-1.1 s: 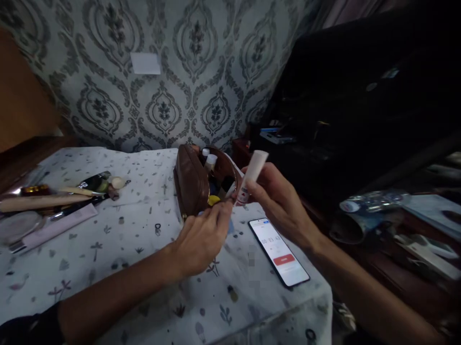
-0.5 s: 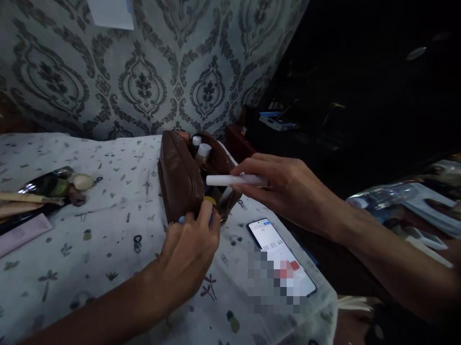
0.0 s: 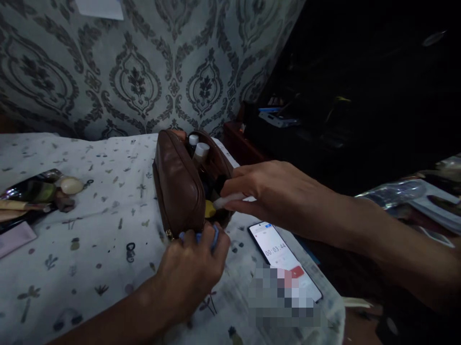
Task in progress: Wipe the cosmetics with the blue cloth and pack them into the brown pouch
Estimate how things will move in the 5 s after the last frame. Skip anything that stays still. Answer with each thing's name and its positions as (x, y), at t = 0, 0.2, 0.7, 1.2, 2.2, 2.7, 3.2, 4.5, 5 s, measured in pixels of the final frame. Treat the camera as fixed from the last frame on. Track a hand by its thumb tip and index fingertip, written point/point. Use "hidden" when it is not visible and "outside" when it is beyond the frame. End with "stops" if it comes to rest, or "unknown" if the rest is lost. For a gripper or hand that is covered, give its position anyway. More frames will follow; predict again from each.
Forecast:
white cosmetic tube: (232, 200) (221, 212) (221, 210) (222, 208) (231, 198) hidden hidden hidden (233, 195)
blue cloth: (199, 237) (197, 238) (200, 237) (205, 231) (221, 220) (225, 221) (226, 221) (227, 220) (219, 222)
brown leather pouch: (190, 187) (190, 187) (190, 187) (190, 187) (189, 180) (187, 180) (185, 177) (187, 180) (196, 183)
left hand: (205, 243)/(215, 229) (210, 245)/(219, 230) (205, 247)/(218, 228) (194, 251)/(216, 217) (226, 223)/(229, 196) (222, 225)/(232, 198) (224, 227)/(231, 201) (229, 229)/(230, 201) (231, 237)/(227, 200)
right hand: (227, 202)/(233, 205) (231, 205)/(234, 211) (237, 203)/(222, 202) (248, 207)/(228, 207) (243, 192)/(234, 190) (238, 192)/(242, 195) (236, 183)/(239, 185) (229, 183)/(223, 183) (281, 213)/(264, 201)

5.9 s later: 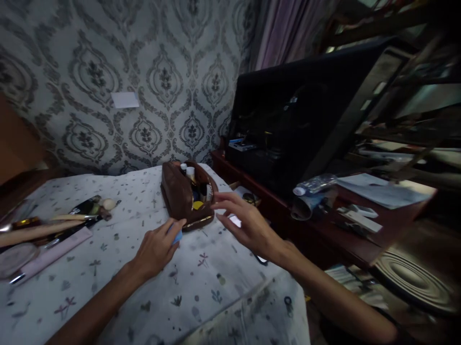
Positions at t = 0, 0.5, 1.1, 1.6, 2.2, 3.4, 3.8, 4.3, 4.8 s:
blue cloth: (177, 238) hidden hidden (85, 218) (99, 247) (122, 239) (127, 242) (133, 247) (120, 244)
slim beige cosmetic tube with silver cap: (71, 218) (71, 218) (85, 218) (97, 218) (120, 244) (134, 240) (130, 235) (139, 241) (134, 236)
left hand: (176, 236)/(186, 220) (101, 240)/(111, 225) (81, 218)/(70, 216) (82, 222)/(86, 215) (105, 248)/(106, 247) (126, 240)/(130, 234) (117, 233)/(119, 233) (139, 247)/(141, 237) (128, 243)/(125, 241)
right hand: (221, 216)/(211, 213) (158, 242)/(153, 243) (141, 247)/(136, 249) (140, 248)/(135, 251) (143, 244)/(137, 238) (142, 241)/(141, 240) (146, 233)/(144, 230) (140, 239)/(139, 239) (143, 229)/(144, 232)

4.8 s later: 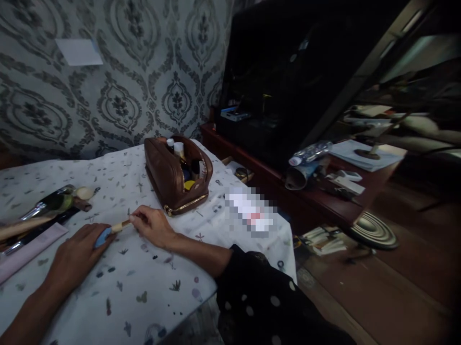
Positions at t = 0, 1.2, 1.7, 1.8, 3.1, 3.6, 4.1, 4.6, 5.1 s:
blue cloth: (103, 238) (121, 239) (109, 239) (108, 239) hidden hidden (100, 244) (101, 241) (95, 238)
left hand: (112, 236)/(109, 233) (126, 237)/(126, 218) (118, 236)/(119, 225) (114, 234)/(117, 225) unknown
right hand: (128, 219)/(129, 222) (119, 228)/(133, 228) (121, 218)/(137, 220) (126, 212)/(138, 218) (115, 226)/(135, 222) (114, 233)/(127, 223) (119, 228)/(128, 220) (119, 221)/(128, 222) (123, 216)/(133, 218)

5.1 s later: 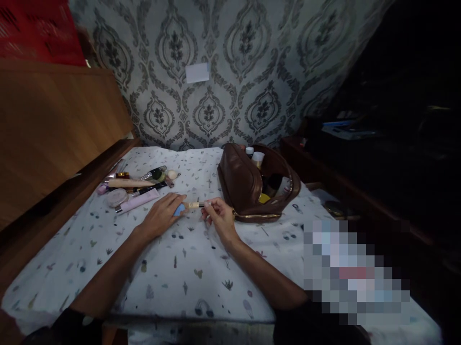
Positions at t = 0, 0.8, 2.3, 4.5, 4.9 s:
blue cloth: (179, 209) (184, 211) (172, 205) hidden (255, 202)
slim beige cosmetic tube with silver cap: (193, 205) (198, 205) (191, 203) hidden (302, 176)
left hand: (186, 211)/(188, 198) (191, 213)/(191, 212) (177, 185)/(177, 197) (234, 222)/(275, 211) (232, 197)/(263, 188)
right hand: (203, 202)/(205, 206) (211, 196)/(210, 197) (201, 206)/(202, 205) unknown

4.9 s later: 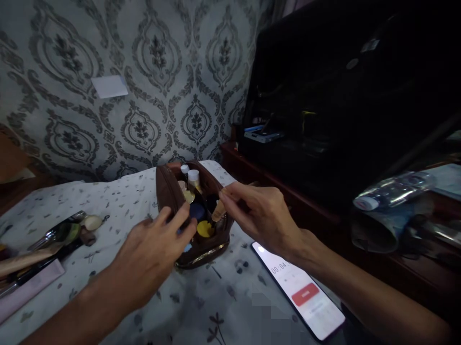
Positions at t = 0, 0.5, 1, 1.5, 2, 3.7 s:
blue cloth: (187, 247) (166, 236) (163, 242) (161, 243) (162, 245) (197, 263)
slim beige cosmetic tube with silver cap: (220, 210) (230, 206) (227, 197) (219, 192) (192, 173) (205, 215)
left hand: (155, 252)/(194, 224) (144, 252)/(186, 223) (148, 254)/(190, 224) (148, 251)/(190, 225) (136, 255)/(190, 222) (194, 253)/(204, 248)
right hand: (221, 196)/(222, 209) (236, 193)/(233, 205) (237, 186)/(231, 196) (224, 184)/(219, 194) (195, 161)/(194, 170) (207, 205)/(218, 219)

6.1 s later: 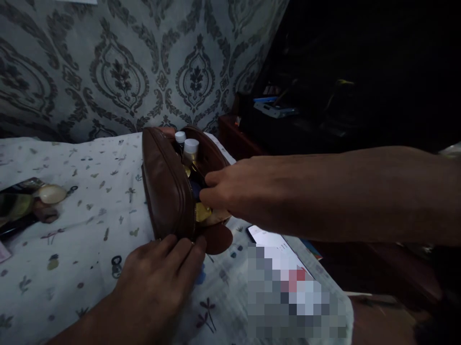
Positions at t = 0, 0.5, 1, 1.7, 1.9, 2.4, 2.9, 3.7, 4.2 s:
blue cloth: (200, 276) (199, 272) (196, 268) (198, 265) (198, 266) (198, 268) (198, 267) (198, 267) (194, 262)
slim beige cosmetic tube with silver cap: hidden (209, 213) (212, 214) (207, 212) (208, 214) (210, 184) (207, 167) (198, 164) hidden
left hand: (181, 260)/(203, 243) (176, 256)/(201, 242) (168, 259)/(200, 240) (172, 259)/(202, 238) (171, 258)/(201, 238) (168, 260)/(202, 237) (173, 258)/(202, 238) (169, 257)/(202, 237) (168, 259)/(202, 235)

